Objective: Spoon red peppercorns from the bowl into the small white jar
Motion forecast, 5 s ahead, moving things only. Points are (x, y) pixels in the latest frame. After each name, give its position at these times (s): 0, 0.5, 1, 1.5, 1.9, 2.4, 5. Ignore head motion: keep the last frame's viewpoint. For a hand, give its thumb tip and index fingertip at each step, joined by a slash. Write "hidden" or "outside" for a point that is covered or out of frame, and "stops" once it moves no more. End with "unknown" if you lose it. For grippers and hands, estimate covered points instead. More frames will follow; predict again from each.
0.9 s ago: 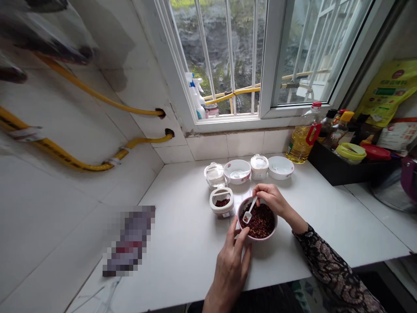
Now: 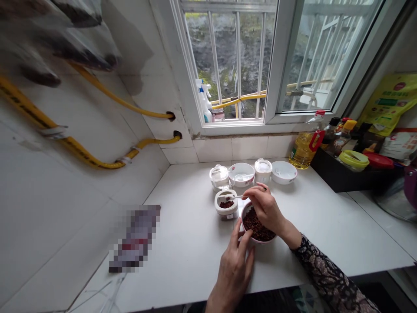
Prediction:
small white plastic spoon: (237, 197) (254, 210) (253, 210) (252, 212) (252, 215) (252, 207) (255, 205)
left hand: (247, 245)/(253, 231) (246, 245)/(252, 231) (247, 246)/(253, 231) (247, 245)/(253, 231) (247, 245)/(252, 231) (247, 245)/(253, 232) (247, 260)/(261, 250)
right hand: (249, 196)/(243, 199) (260, 197)/(256, 203) (262, 197)/(258, 199) (259, 199)/(256, 204) (259, 200)/(255, 203) (261, 194)/(258, 195) (264, 191)/(261, 193)

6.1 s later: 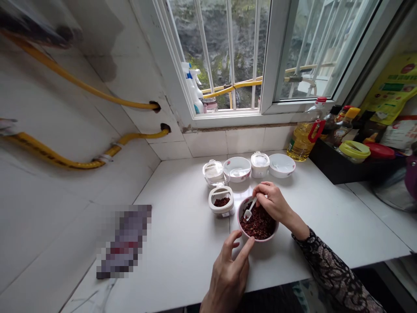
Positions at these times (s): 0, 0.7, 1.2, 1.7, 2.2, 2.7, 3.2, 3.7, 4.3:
small white plastic spoon: (250, 210) (250, 213) (247, 203) (243, 195) (249, 211) (252, 207) (250, 207) (230, 198) (248, 210)
left hand: (238, 253)/(253, 238) (238, 253)/(254, 238) (238, 253)/(254, 238) (238, 253)/(254, 237) (243, 250)/(253, 235) (248, 241)/(251, 232) stops
right hand: (258, 194)/(254, 201) (256, 197)/(252, 203) (257, 189)/(254, 191) (257, 189)/(251, 193) (255, 197)/(251, 204) (259, 193)/(256, 199) (260, 191)/(256, 194) (245, 197)/(237, 202) (255, 197)/(252, 203)

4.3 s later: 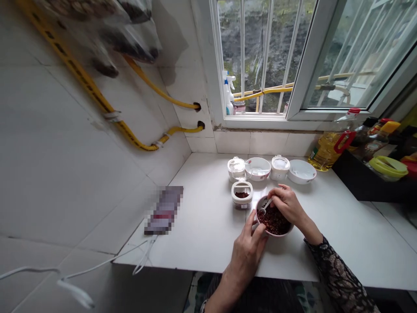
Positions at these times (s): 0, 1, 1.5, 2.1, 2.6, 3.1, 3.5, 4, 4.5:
small white plastic spoon: (265, 207) (268, 204) (268, 203) (266, 205) (266, 208) (268, 198) (247, 187) (266, 204) (267, 204)
right hand: (272, 196)/(268, 201) (277, 193)/(272, 198) (277, 194)/(272, 198) (275, 195)/(270, 199) (275, 196)/(271, 199) (279, 187)/(276, 190) (264, 189)/(256, 190) (275, 195)/(269, 200) (277, 193)/(273, 196)

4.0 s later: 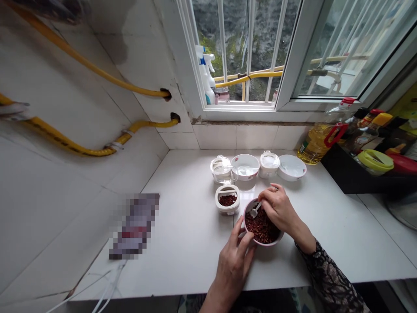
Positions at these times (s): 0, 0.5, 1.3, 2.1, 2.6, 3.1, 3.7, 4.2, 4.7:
small white plastic spoon: (256, 210) (256, 210) (256, 209) (257, 201) (257, 210) (257, 207) (237, 195) (255, 214) (258, 211)
right hand: (265, 199)/(259, 204) (268, 196)/(263, 201) (268, 196)/(263, 200) (270, 193)/(263, 196) (267, 198)/(263, 203) (268, 194)/(265, 198) (259, 199)/(249, 201) (263, 201)/(258, 207) (269, 197)/(264, 201)

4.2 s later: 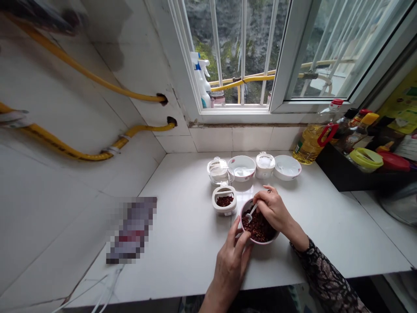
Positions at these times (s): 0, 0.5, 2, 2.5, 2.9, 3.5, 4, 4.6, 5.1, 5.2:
small white plastic spoon: (251, 213) (254, 210) (252, 212) (253, 210) (253, 210) (236, 193) (256, 203) (252, 207) stops
right hand: (259, 200)/(254, 207) (264, 196)/(260, 200) (261, 199)/(256, 205) (265, 196)/(260, 202) (264, 196)/(260, 201) (253, 194)/(245, 194) (266, 193)/(261, 198) (263, 196)/(257, 201) stops

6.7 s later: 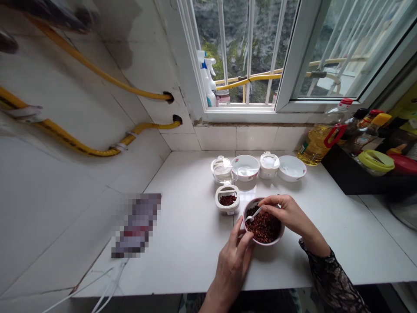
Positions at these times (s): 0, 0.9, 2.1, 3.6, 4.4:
right hand: (261, 206)/(258, 211) (262, 212)/(267, 222) (270, 196)/(280, 207) (265, 199)/(276, 212) (267, 198)/(277, 211)

